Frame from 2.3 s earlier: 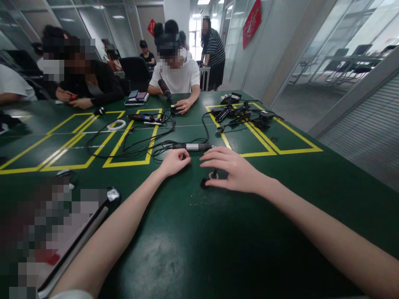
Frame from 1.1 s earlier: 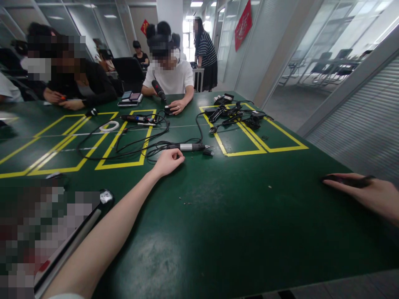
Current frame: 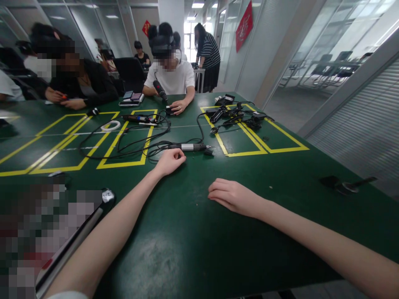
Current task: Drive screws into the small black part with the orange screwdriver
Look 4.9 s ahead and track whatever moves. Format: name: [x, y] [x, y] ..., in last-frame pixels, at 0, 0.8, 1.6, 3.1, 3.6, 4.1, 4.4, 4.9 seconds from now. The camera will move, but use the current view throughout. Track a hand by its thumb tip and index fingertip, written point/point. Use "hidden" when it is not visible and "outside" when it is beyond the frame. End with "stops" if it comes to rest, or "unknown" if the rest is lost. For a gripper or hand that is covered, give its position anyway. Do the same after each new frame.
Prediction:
left hand: [185, 158]/[183, 161] [184, 158]/[183, 161] [185, 158]/[183, 161] [205, 177]/[199, 178] stops
right hand: [211, 198]/[208, 202] [257, 173]/[254, 175] [260, 169]/[253, 173] [360, 171]/[373, 175] unknown

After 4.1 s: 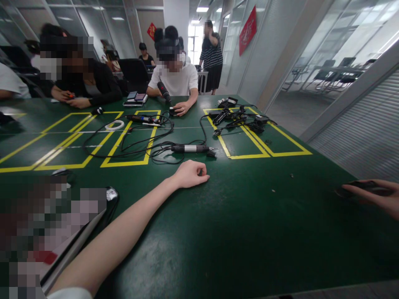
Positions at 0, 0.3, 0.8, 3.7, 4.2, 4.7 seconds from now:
right hand: [343, 185]/[359, 191] [340, 184]/[361, 192] [345, 174]/[362, 170] unknown

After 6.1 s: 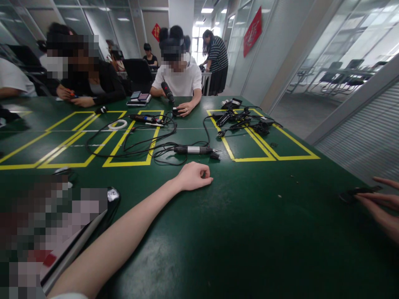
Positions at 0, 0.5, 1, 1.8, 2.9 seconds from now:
small black part: [357, 194] [356, 194] [357, 193] [356, 194] [367, 193]
right hand: [360, 199]/[359, 197] [357, 199]/[357, 197] [342, 194]/[367, 184] [342, 183]/[367, 187] [296, 182]/[300, 183]

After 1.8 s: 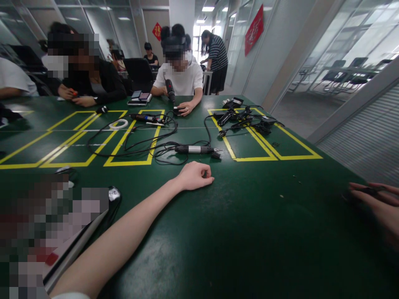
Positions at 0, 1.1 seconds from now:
small black part: [359, 194] [370, 193]
right hand: [345, 183]/[371, 187] [298, 182]/[302, 183]

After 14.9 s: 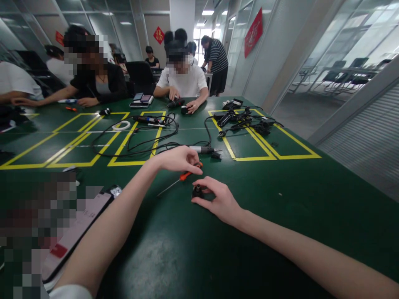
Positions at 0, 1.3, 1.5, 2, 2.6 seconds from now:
orange screwdriver: [186, 175] [198, 167] [198, 165] [201, 166] [203, 166]
left hand: [204, 176]/[196, 169] [199, 181]/[192, 182] [201, 186]/[194, 188] [202, 193]/[196, 192] [202, 191]/[196, 192]
right hand: [191, 200]/[190, 188] [200, 180]/[188, 150] [200, 179]/[189, 148] stops

